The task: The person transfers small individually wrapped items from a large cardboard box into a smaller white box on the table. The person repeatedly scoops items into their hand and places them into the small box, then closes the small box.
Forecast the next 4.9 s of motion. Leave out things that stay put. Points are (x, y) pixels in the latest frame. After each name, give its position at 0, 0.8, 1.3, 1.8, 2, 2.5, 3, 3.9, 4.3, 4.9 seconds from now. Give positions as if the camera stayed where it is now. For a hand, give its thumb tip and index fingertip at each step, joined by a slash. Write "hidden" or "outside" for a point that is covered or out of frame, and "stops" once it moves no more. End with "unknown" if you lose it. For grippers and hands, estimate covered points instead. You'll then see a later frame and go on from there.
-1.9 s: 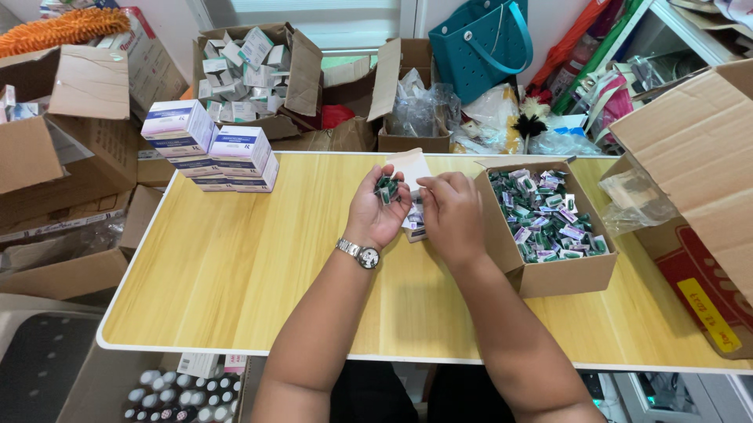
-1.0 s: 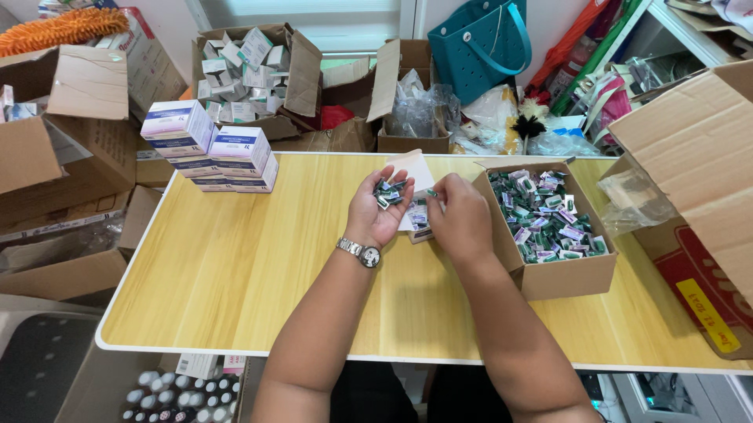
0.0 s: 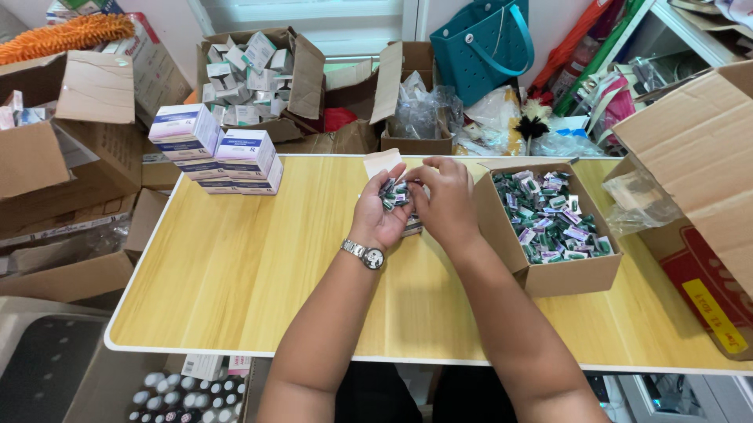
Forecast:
handful of green and purple packets: (394, 193) (376, 191) (362, 184) (380, 187) (380, 187) (383, 189) (373, 185) (379, 190) stops
left hand: (384, 171)/(403, 166) (364, 169)/(387, 165) (345, 163)/(364, 152) (362, 162)/(388, 153) (364, 166)/(389, 160) (368, 164)/(396, 156) (356, 163)/(383, 154) (363, 165)/(389, 153) stops
right hand: (413, 188)/(412, 179) (392, 197)/(390, 182) (416, 192)/(416, 179) (401, 197)/(396, 175) (401, 190)/(404, 182) (404, 194)/(405, 183) (409, 189)/(411, 171) (410, 186)/(417, 182) (400, 202)/(401, 189) (395, 204)/(392, 189)

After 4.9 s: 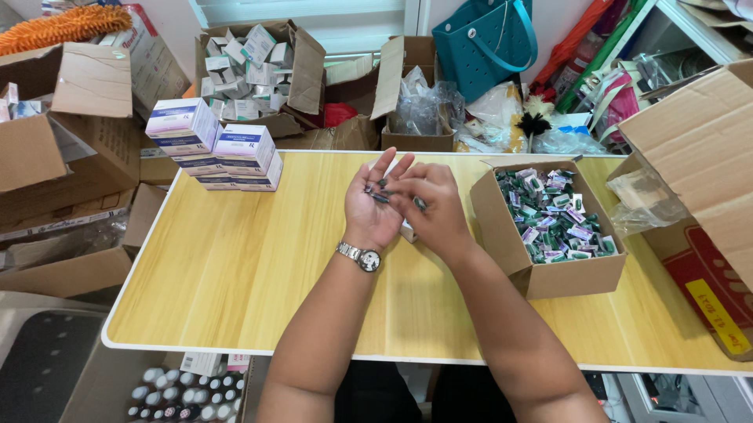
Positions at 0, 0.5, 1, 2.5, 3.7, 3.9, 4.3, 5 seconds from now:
small white carton with open lid: (407, 228) (407, 228) hidden (427, 210) (367, 186) stops
handful of green and purple packets: hidden hidden hidden hidden hidden hidden (375, 202) (358, 189)
left hand: (365, 163)/(394, 149) (367, 164)/(397, 150) (366, 165)/(389, 164) (413, 230)/(418, 230) (383, 173)/(417, 169) (367, 171)/(391, 165) (362, 179)/(382, 162) (342, 172)/(353, 158)
right hand: (396, 202)/(393, 187) (398, 198)/(405, 185) (388, 203)/(391, 190) (514, 221)/(513, 187) (379, 193)/(388, 181) (362, 185)/(372, 181) (372, 158)/(369, 154) (390, 158)/(386, 156)

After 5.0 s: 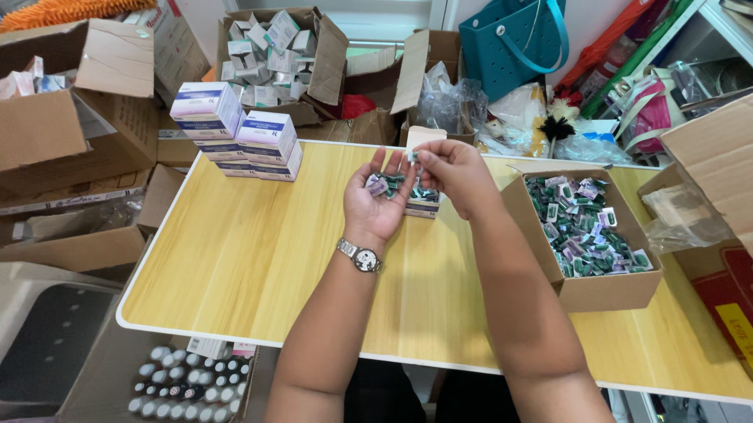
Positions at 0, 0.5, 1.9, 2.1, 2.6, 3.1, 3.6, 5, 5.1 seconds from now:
handful of green and purple packets: (384, 184) (366, 179) (381, 132) (393, 154) (396, 185) (399, 186) (401, 182) (395, 174) (392, 174)
left hand: (368, 167)/(381, 153) (349, 161)/(361, 146) (394, 125)/(398, 116) (409, 148)/(415, 135) (403, 154)/(412, 140) (401, 153)/(417, 147) (399, 150)/(419, 147) (389, 161)/(401, 148) (387, 157)/(403, 146)
right hand: (421, 155)/(416, 153) (438, 159)/(441, 157) (418, 156)/(420, 159) (419, 158)/(425, 158) (424, 165)/(431, 147) (410, 175)/(407, 167) (413, 171)/(415, 162) (425, 155)/(428, 153) (405, 177)/(413, 161)

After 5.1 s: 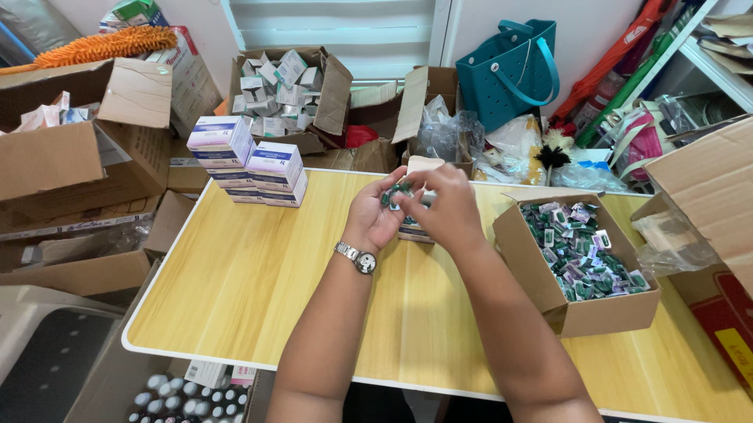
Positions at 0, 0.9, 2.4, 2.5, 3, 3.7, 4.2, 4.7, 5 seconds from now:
handful of green and purple packets: (394, 196) (374, 188) (395, 191) (395, 191) (390, 190) (399, 189) (390, 187) (397, 189) (396, 190)
left hand: (389, 180)/(405, 170) (356, 169)/(369, 168) (367, 172)/(391, 167) (366, 174)/(390, 168) (364, 173)/(388, 168) (364, 173)/(396, 169) (362, 169)/(386, 164) (366, 171)/(396, 169) (359, 170)/(387, 165)
right hand: (407, 199)/(414, 184) (423, 195)/(422, 176) (407, 194)/(413, 186) (411, 192)/(417, 185) (425, 182)/(433, 178) (401, 210)/(409, 197) (426, 203)/(434, 191) (405, 196)/(415, 182) (415, 194)/(425, 183)

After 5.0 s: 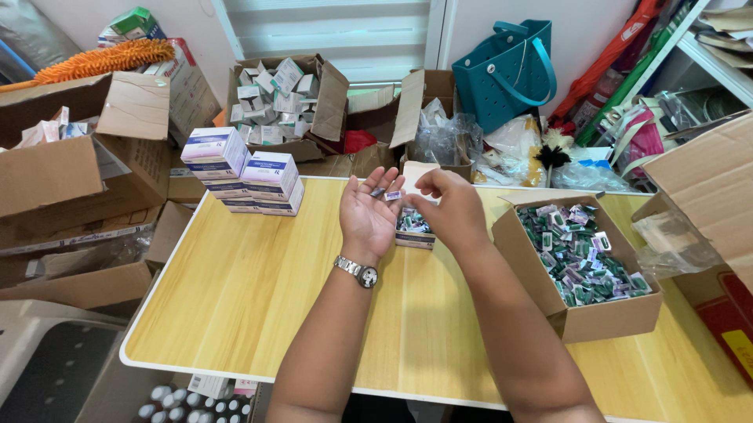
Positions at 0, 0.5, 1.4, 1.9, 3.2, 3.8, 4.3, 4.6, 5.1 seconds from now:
small white carton with open lid: (414, 226) (414, 226) (439, 222) (440, 226) stops
handful of green and purple packets: hidden hidden hidden (583, 216) (467, 195) (464, 198) (467, 193) (457, 206) (451, 212)
left hand: (353, 176)/(381, 170) (390, 193)/(390, 183) (435, 219)/(430, 209) (437, 217)/(432, 210) (443, 222)/(433, 210) (439, 215)/(436, 210) (436, 214)/(429, 217) (437, 208)/(431, 197) (432, 200)/(432, 195)
right hand: (410, 199)/(419, 187) (412, 206)/(423, 191) (540, 249)/(537, 215) (571, 228)/(572, 221) (462, 185)/(457, 174) (458, 186)/(456, 175) (454, 186)/(451, 177) (456, 187)/(445, 185) (435, 212)/(429, 207)

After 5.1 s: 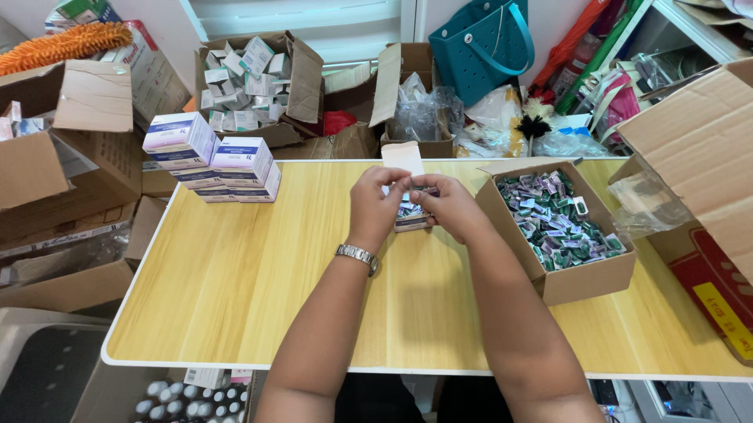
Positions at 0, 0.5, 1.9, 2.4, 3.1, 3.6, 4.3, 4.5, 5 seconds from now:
left hand: (407, 180)/(407, 175) (418, 193)/(412, 191) (419, 191)/(414, 186) (404, 190)/(400, 191) (404, 189)/(400, 186) (427, 200)/(424, 189) (407, 193)/(404, 188) (401, 202)/(427, 182) (409, 210)/(440, 183)
right hand: (412, 193)/(406, 188) (425, 181)/(413, 175) (427, 175)/(419, 172) (434, 170)/(421, 176) (418, 176)/(420, 172) (444, 165)/(430, 161) (441, 175)/(436, 154) (441, 184)/(433, 155) (444, 176)/(438, 157)

